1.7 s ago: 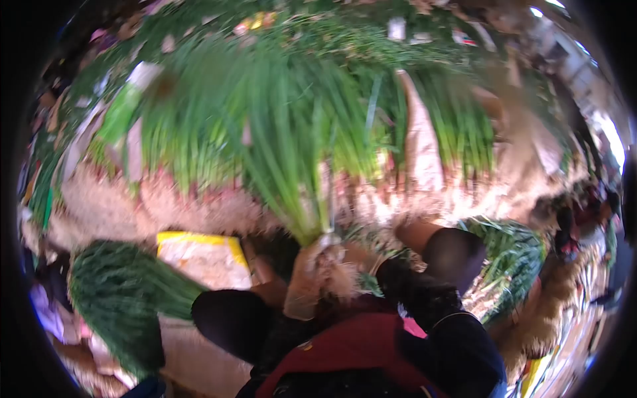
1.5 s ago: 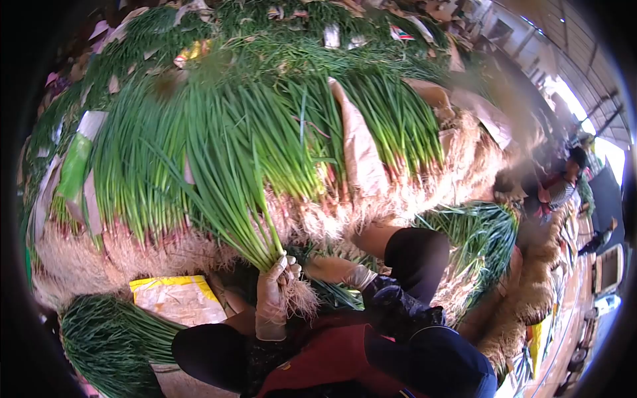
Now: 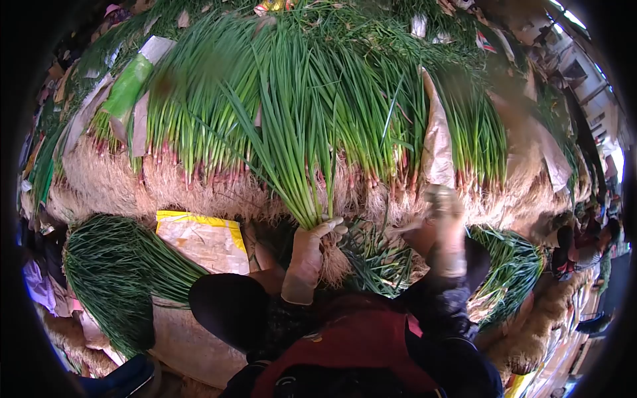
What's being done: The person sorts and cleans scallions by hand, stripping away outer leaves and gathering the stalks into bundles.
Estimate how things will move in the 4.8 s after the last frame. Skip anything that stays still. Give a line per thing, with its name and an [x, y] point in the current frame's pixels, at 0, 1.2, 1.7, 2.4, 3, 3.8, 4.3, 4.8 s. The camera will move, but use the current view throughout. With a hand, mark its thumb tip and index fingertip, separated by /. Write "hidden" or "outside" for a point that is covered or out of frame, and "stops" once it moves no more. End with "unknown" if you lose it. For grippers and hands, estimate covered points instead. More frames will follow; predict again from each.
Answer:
bunch of green scallions: [301, 164] [296, 166] [302, 166] [300, 167] [301, 169] [283, 171] [287, 160] [301, 166]
left hand: [330, 223]/[333, 218] [333, 230]/[334, 229] [337, 228]/[337, 224] [330, 228]/[332, 225] [332, 232]/[334, 232] [316, 233]/[317, 228] [322, 215]/[324, 208] [333, 227]/[337, 222]
right hand: [440, 192]/[431, 188] [330, 204]/[332, 210] [337, 204]/[341, 204] [330, 190]/[323, 190] [329, 188]/[325, 185] [344, 222]/[343, 220] [344, 162]/[354, 168] [331, 185]/[327, 185]

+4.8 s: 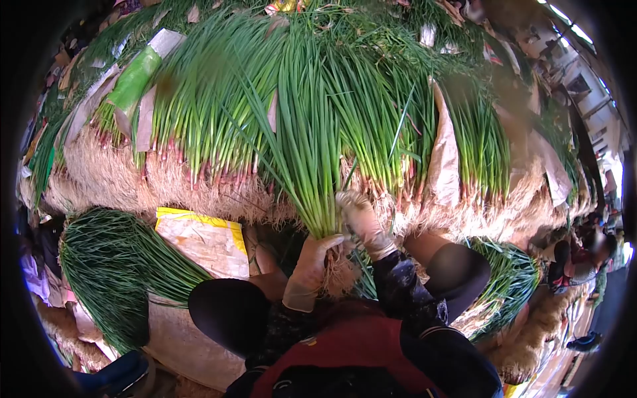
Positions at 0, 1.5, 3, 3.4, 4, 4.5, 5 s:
bunch of green scallions: [312, 174] [291, 176] [307, 172] [310, 172] [317, 180] stops
left hand: [341, 237]/[345, 232] [318, 239]/[325, 233] [336, 238]/[343, 232] [341, 237]/[347, 229] [340, 244]/[346, 236] stops
right hand: [340, 194]/[335, 194] [347, 243]/[349, 241] [369, 187]/[378, 191] [353, 206]/[349, 206] [360, 194]/[351, 204] [356, 247]/[359, 237] [353, 215]/[361, 218]

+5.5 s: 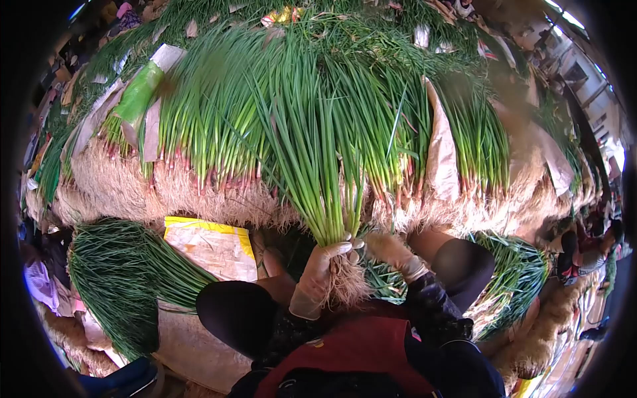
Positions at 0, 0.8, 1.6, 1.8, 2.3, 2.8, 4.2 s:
bunch of green scallions: [320, 181] [325, 188] [325, 165] [327, 167] [346, 192] [338, 206] [319, 180]
left hand: [347, 247]/[352, 234] [366, 262]/[373, 257] [363, 227]/[363, 219] [364, 228]/[364, 220] [380, 252]/[383, 243] [366, 259]/[371, 257] [357, 240]/[358, 235]
right hand: [359, 245]/[357, 239] [375, 227]/[375, 222] [470, 155]/[475, 149] [370, 181]/[381, 177] [375, 211]/[370, 214] [371, 225]/[375, 228] [354, 222]/[355, 220]

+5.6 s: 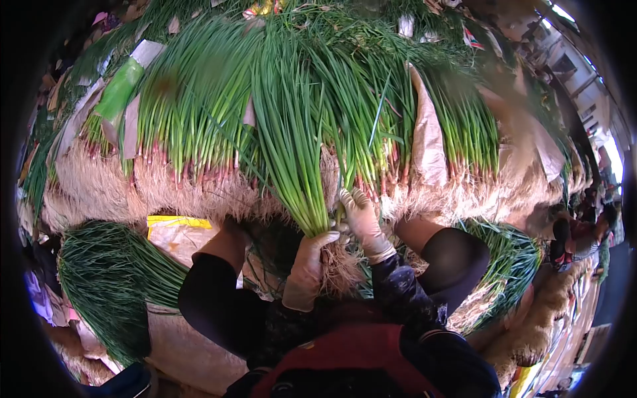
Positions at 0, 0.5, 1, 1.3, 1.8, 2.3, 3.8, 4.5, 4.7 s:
bunch of green scallions: [297, 177] [301, 174] [296, 171] [297, 169] [277, 162] [291, 169] stops
left hand: [337, 236]/[339, 227] [336, 239]/[343, 234] [325, 231]/[331, 227] [325, 236]/[332, 232] [301, 231]/[303, 229] [325, 230]/[330, 225] [326, 232]/[338, 234] [313, 232]/[325, 216] [323, 230]/[333, 215]
right hand: [339, 193]/[336, 192] [347, 191]/[338, 193] [334, 197]/[329, 207] [340, 202]/[336, 210] [341, 169]/[350, 163] [321, 193]/[322, 193] [324, 188]/[323, 186] [358, 207]/[361, 213] [362, 179]/[369, 182]

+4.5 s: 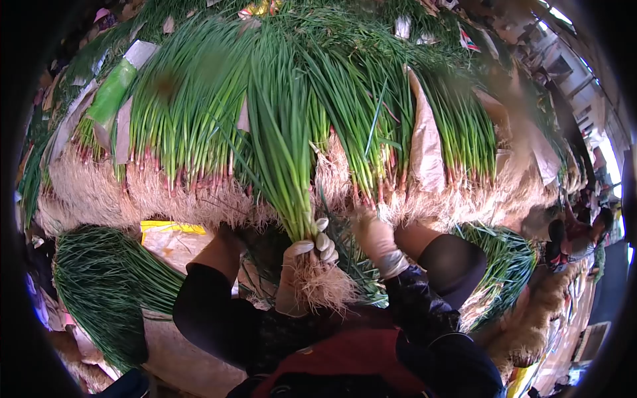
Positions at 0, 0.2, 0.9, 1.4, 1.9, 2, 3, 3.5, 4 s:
bunch of green scallions: [289, 179] [290, 175] [298, 180] [280, 179] [292, 174] [293, 177] [290, 178] [298, 185] [296, 191]
left hand: [310, 244]/[322, 227] [321, 242]/[330, 226] [331, 242]/[333, 241] [312, 246]/[318, 235] [326, 239]/[338, 238] [324, 238]/[334, 237] [325, 240]/[331, 234] [329, 248]/[333, 242] [322, 254]/[333, 244]
right hand: [355, 215]/[358, 221] [359, 186]/[366, 189] [330, 212]/[329, 212] [339, 230]/[348, 224] [329, 200]/[331, 198] [331, 208]/[327, 212] [357, 178]/[354, 175] [328, 211]/[331, 204] [355, 195]/[350, 197]

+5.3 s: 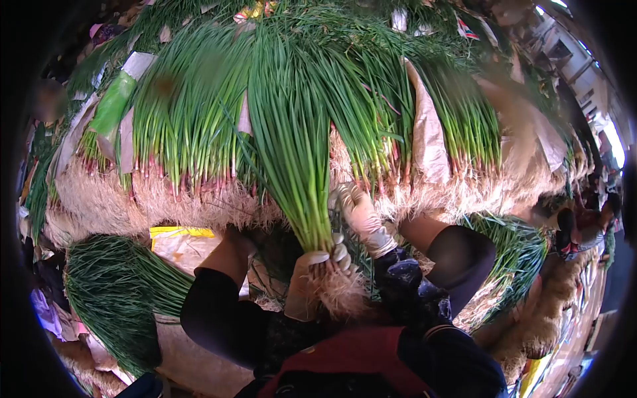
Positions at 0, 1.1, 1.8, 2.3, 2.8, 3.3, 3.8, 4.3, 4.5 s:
bunch of green scallions: [301, 184] [296, 182] [303, 164] [293, 173] [298, 174] [294, 179] [290, 180] [306, 181] [307, 180]
left hand: [322, 255]/[337, 242] [323, 245]/[337, 231] [327, 245]/[336, 236] [331, 241]/[338, 228] [334, 240]/[344, 232] [321, 245]/[333, 233] [309, 246]/[326, 223] [337, 243]/[351, 230] [338, 245]/[349, 234]
right hand: [342, 189]/[342, 191] [360, 174]/[367, 174] [505, 195]/[499, 194] [371, 179]/[377, 179] [345, 205]/[332, 207] [384, 232]/[390, 232] [367, 251]/[366, 249] [359, 256]/[346, 268] [408, 176]/[394, 179]

